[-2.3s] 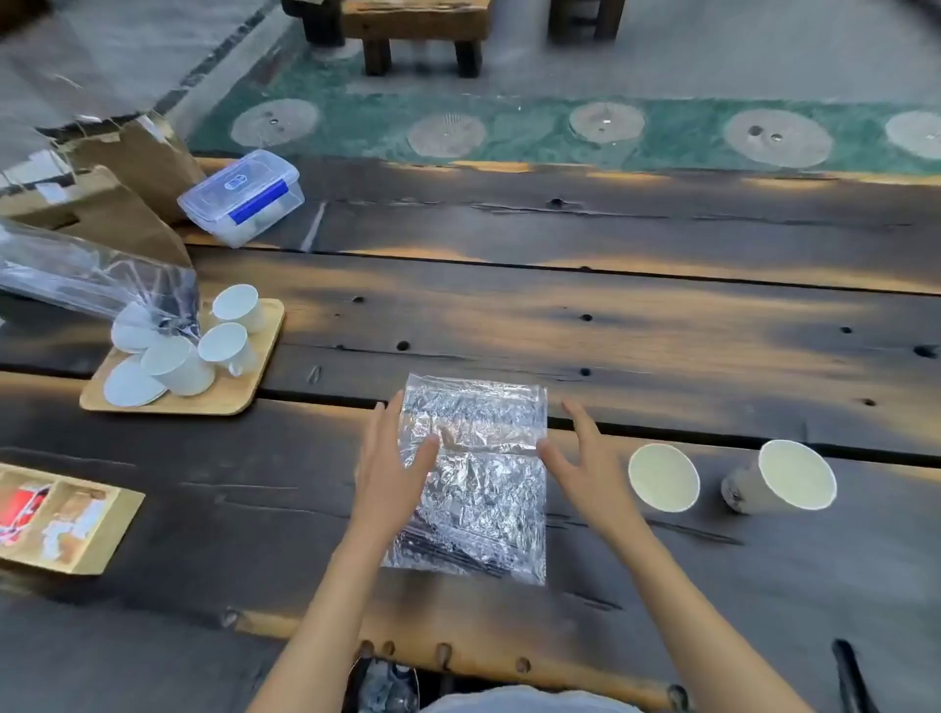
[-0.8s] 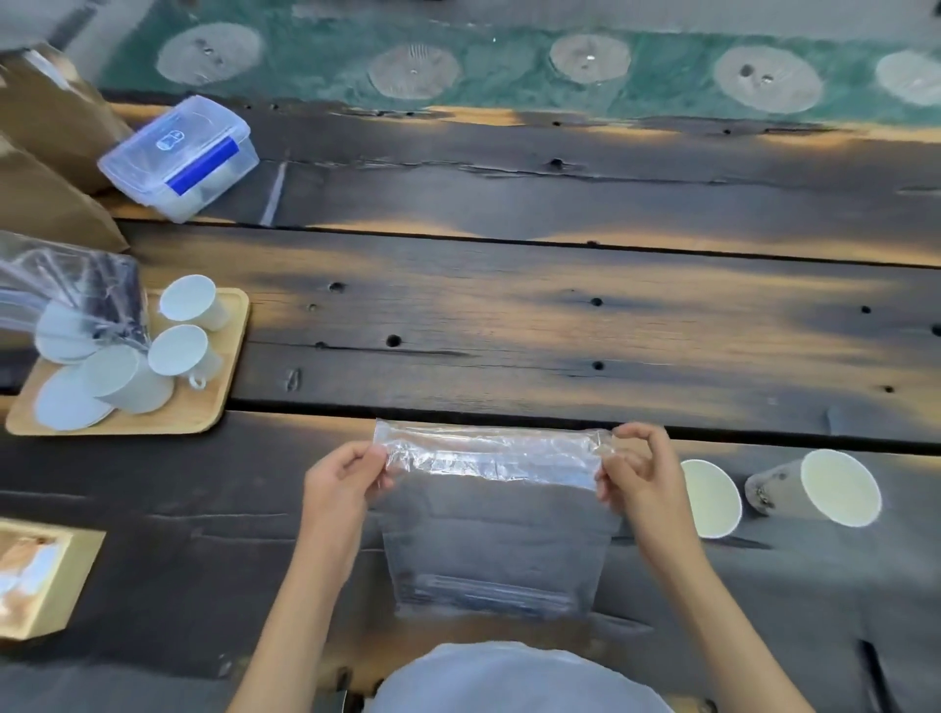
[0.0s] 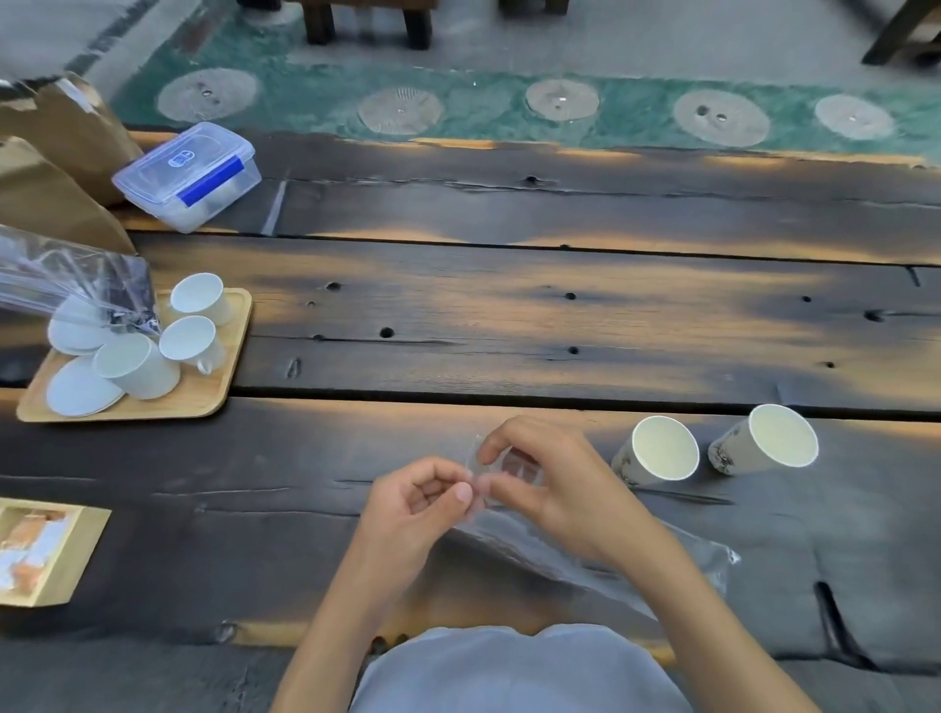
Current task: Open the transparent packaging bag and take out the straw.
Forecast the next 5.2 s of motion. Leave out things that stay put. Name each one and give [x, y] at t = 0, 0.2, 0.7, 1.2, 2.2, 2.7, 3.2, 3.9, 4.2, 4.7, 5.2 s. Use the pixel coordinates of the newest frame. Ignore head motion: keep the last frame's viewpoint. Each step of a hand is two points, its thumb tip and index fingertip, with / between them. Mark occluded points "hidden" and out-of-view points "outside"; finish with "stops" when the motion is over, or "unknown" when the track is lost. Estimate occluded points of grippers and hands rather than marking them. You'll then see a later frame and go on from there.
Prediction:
transparent plastic bag: [566, 556] [562, 561] [548, 547] [575, 557] [517, 496] [502, 495] [497, 486] [542, 406] [538, 452] [506, 447] [510, 456]
bunch of black straws: hidden hidden hidden hidden hidden hidden hidden hidden [403, 456] [379, 456] [383, 455]
left hand: [479, 483]/[480, 489] [477, 479]/[491, 485] [498, 485]/[492, 453] [494, 470]/[499, 463] [440, 446]/[433, 448] [431, 429]/[433, 432] [448, 391]/[444, 394] [473, 432]/[502, 451] [422, 448]/[424, 436] [404, 450]/[402, 436] [413, 448]/[404, 446]
right hand: [476, 479]/[483, 466] [475, 478]/[485, 472] [493, 447]/[496, 465] [577, 434]/[574, 451] [591, 499]/[588, 500] [601, 490]/[594, 504] [595, 477]/[589, 499] [588, 448]/[596, 438] [728, 405]/[747, 343] [658, 390]/[650, 389] [666, 425]/[670, 436]

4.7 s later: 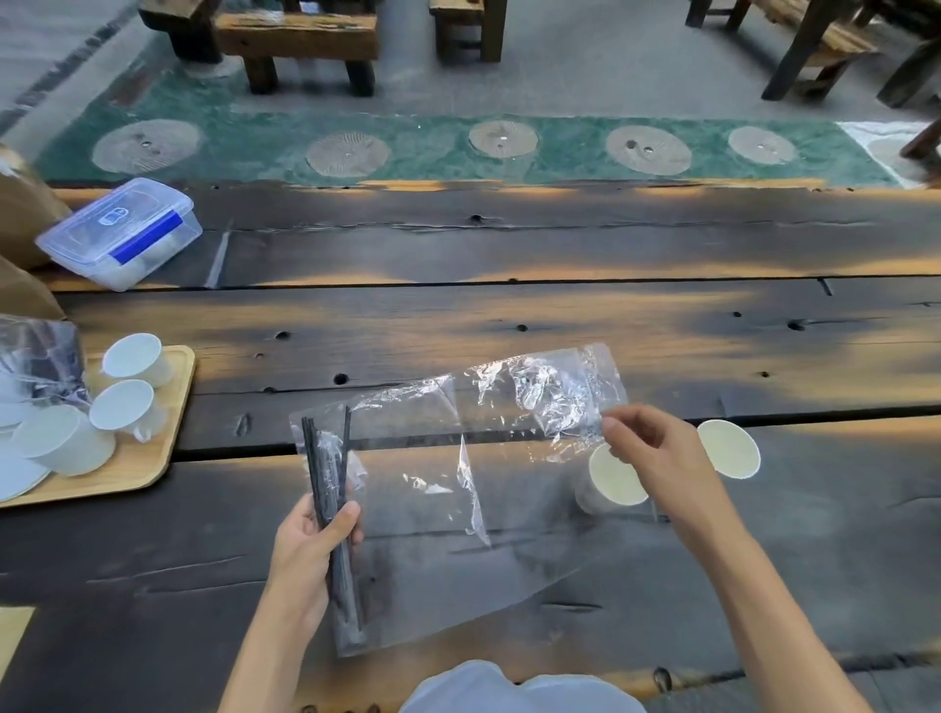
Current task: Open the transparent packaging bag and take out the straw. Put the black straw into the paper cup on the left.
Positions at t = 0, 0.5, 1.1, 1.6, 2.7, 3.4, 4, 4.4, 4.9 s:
transparent plastic bag: [463, 492] [468, 500] [518, 547] [561, 549] [530, 547] [340, 512] [302, 496] stops
bunch of black straws: [334, 515] [338, 514] [358, 510] [408, 533] [477, 543] [576, 408] [489, 516] [499, 512] [514, 507]
bunch of clear-wrapped straws: [340, 529] [343, 532] [359, 532] [402, 549] [468, 559] [570, 406] [485, 512] [486, 500] [486, 500]
left hand: [359, 507]/[357, 491] [368, 503]/[359, 501] [390, 504]/[389, 483] [404, 481]/[438, 492] [341, 420]/[360, 431] [254, 558]/[253, 558] [269, 601]/[267, 611] [235, 629]/[234, 626] [469, 519]/[468, 522]
right hand: [602, 423]/[595, 422] [614, 456]/[618, 466] [576, 541]/[528, 497] [443, 524]/[429, 479] [488, 459]/[466, 461] [595, 363]/[590, 371] [479, 485]/[478, 477] [501, 485]/[493, 484] [560, 545]/[542, 531]

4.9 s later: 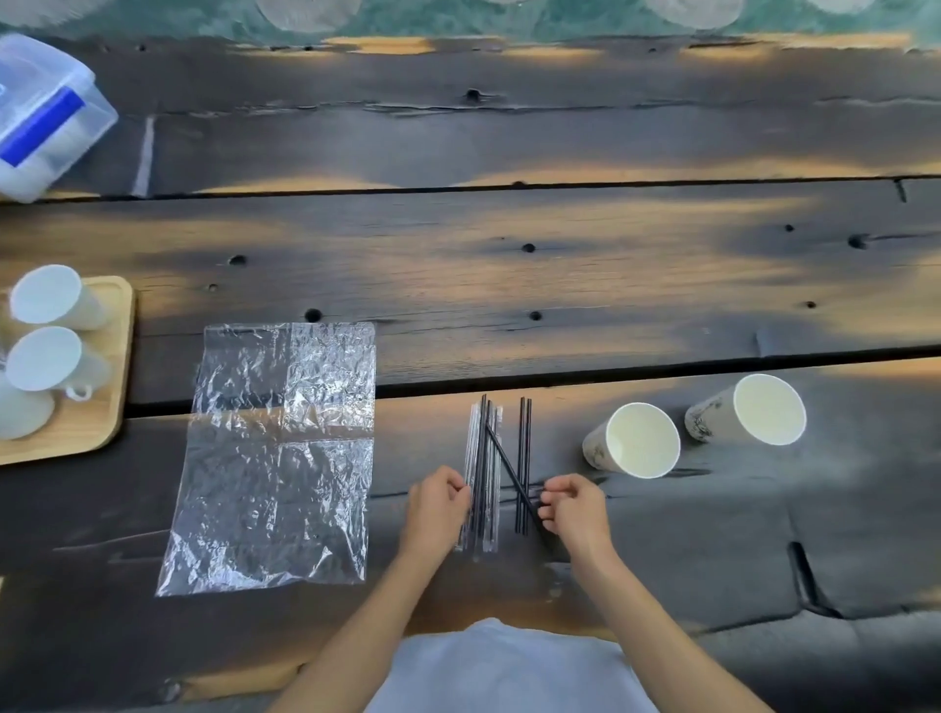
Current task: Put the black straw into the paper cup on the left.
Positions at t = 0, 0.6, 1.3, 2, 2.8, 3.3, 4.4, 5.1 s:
bunch of black straws: [516, 468] [520, 470] [531, 460] [536, 464] [453, 471] [384, 472] [540, 443] [729, 431]
left hand: [466, 484]/[465, 487] [465, 472]/[455, 487] [462, 468]/[455, 474] [473, 459]/[469, 466] [463, 466]/[474, 476] [389, 485]/[380, 501] [546, 481]/[553, 508] [526, 449]/[541, 462]
right hand: [566, 508]/[546, 495] [536, 482]/[545, 484] [537, 474]/[544, 479] [541, 480]/[544, 484] [479, 494]/[475, 487] [502, 488]/[491, 497] [540, 418]/[534, 417] [737, 428]/[742, 424]

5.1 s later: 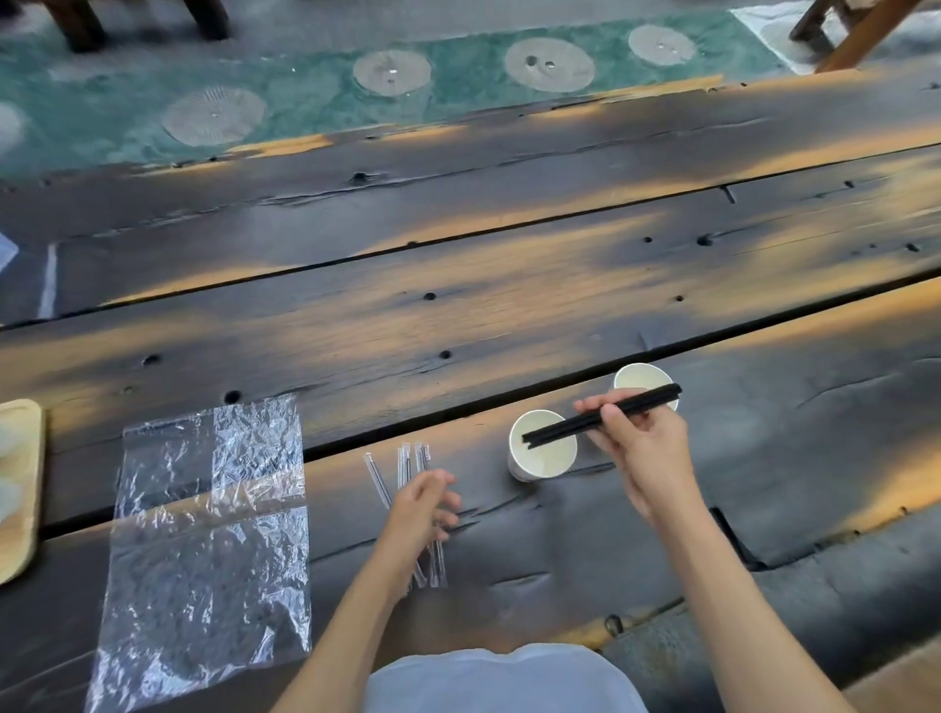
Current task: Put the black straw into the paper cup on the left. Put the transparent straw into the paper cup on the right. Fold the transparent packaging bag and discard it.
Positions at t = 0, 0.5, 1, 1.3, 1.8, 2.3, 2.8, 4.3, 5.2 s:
transparent plastic bag: [209, 544] [209, 544] [209, 544] [209, 544] [209, 544] [209, 544] [209, 544] [320, 496] [356, 488]
bunch of black straws: [603, 416] [554, 431] stops
bunch of clear-wrapped straws: [413, 500] [413, 500] [413, 500] [400, 510] [418, 497] [486, 508] [719, 411] [681, 398] [681, 398]
left hand: [440, 475]/[458, 484] [401, 498]/[417, 503] [379, 517]/[375, 495] [403, 513]/[417, 493] [416, 505]/[425, 474] [478, 520]/[480, 522] [540, 504]/[546, 515] [396, 595]/[384, 553] [307, 596]/[320, 594]
right hand: [602, 411]/[600, 406] [574, 419]/[567, 404] [454, 501]/[442, 498] [422, 514]/[400, 516] [421, 489]/[414, 498] [490, 507]/[484, 492] [722, 402]/[732, 397] [408, 528]/[397, 528] [474, 554]/[458, 555]

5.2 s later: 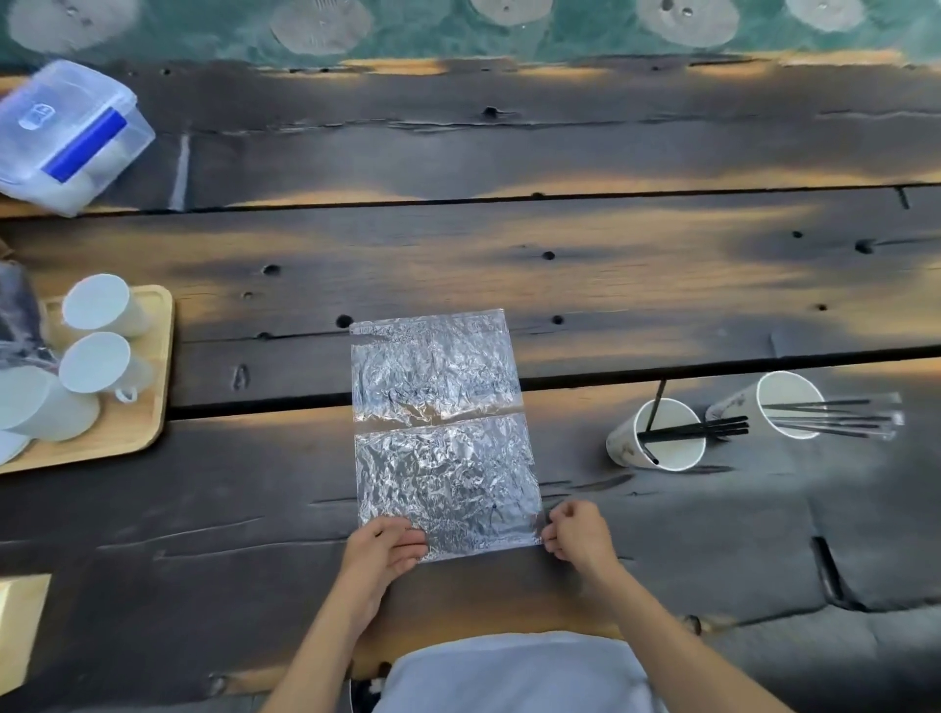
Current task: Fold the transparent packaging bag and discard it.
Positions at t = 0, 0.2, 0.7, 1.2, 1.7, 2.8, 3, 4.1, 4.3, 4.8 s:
transparent plastic bag: [443, 434] [441, 435] [447, 452] [447, 446] [446, 462] [440, 456] [439, 455] [471, 493] [475, 489] [471, 483]
left hand: [402, 527]/[412, 528] [372, 477]/[380, 472] [349, 351]/[343, 344] [354, 348]/[354, 346] [321, 482]/[343, 473] [373, 500]/[381, 503] [407, 466]/[418, 470] [401, 435]/[409, 430] [393, 439]/[402, 434] [471, 492]/[455, 419]
right hand: [565, 526]/[550, 523] [550, 445]/[538, 439] [513, 348]/[510, 340] [510, 343]/[511, 336] [552, 445]/[545, 452] [536, 491]/[527, 481] [485, 452]/[475, 456] [508, 405]/[493, 404] [509, 405]/[494, 403] [525, 403]/[514, 401]

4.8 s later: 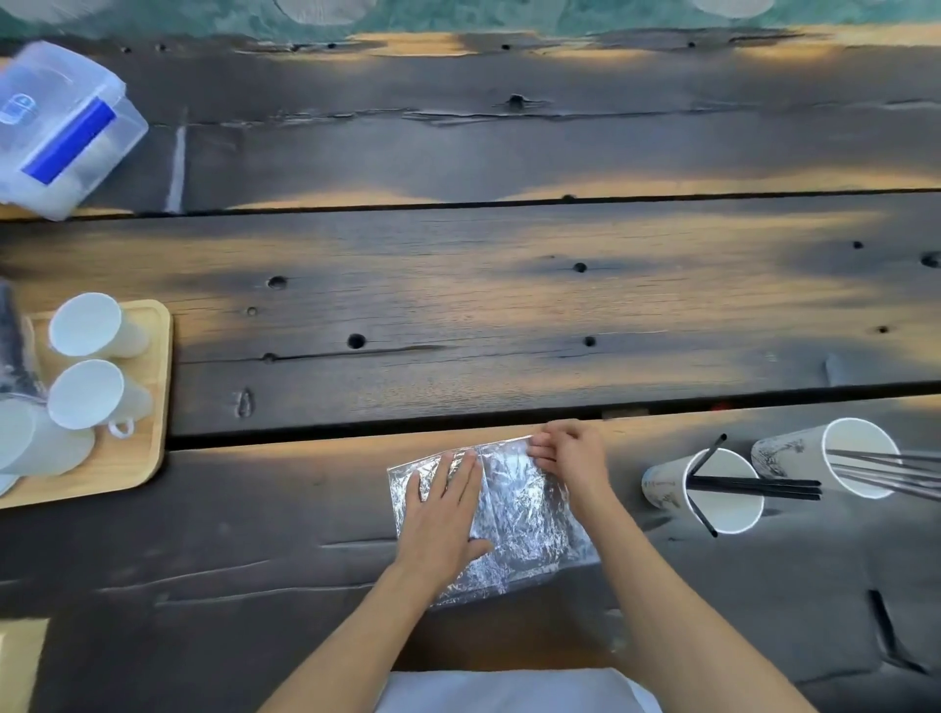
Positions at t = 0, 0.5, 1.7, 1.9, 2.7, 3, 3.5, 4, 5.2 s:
transparent plastic bag: [493, 517] [499, 517] [454, 510] [470, 508] [477, 508] [474, 511] [476, 535] [462, 547] outside
left hand: [495, 536]/[478, 455] [499, 534]/[476, 455] [398, 495]/[403, 472] [412, 518]/[414, 498] [444, 504]/[426, 469] [425, 499]/[410, 468] [448, 495]/[450, 488] [410, 517]/[414, 521] outside
right hand: [555, 438]/[542, 435] [567, 501]/[574, 503] [445, 586]/[450, 545] [476, 552]/[479, 526] [534, 504]/[515, 457] [516, 469]/[516, 452] [461, 493]/[465, 498] [495, 483]/[501, 488] outside

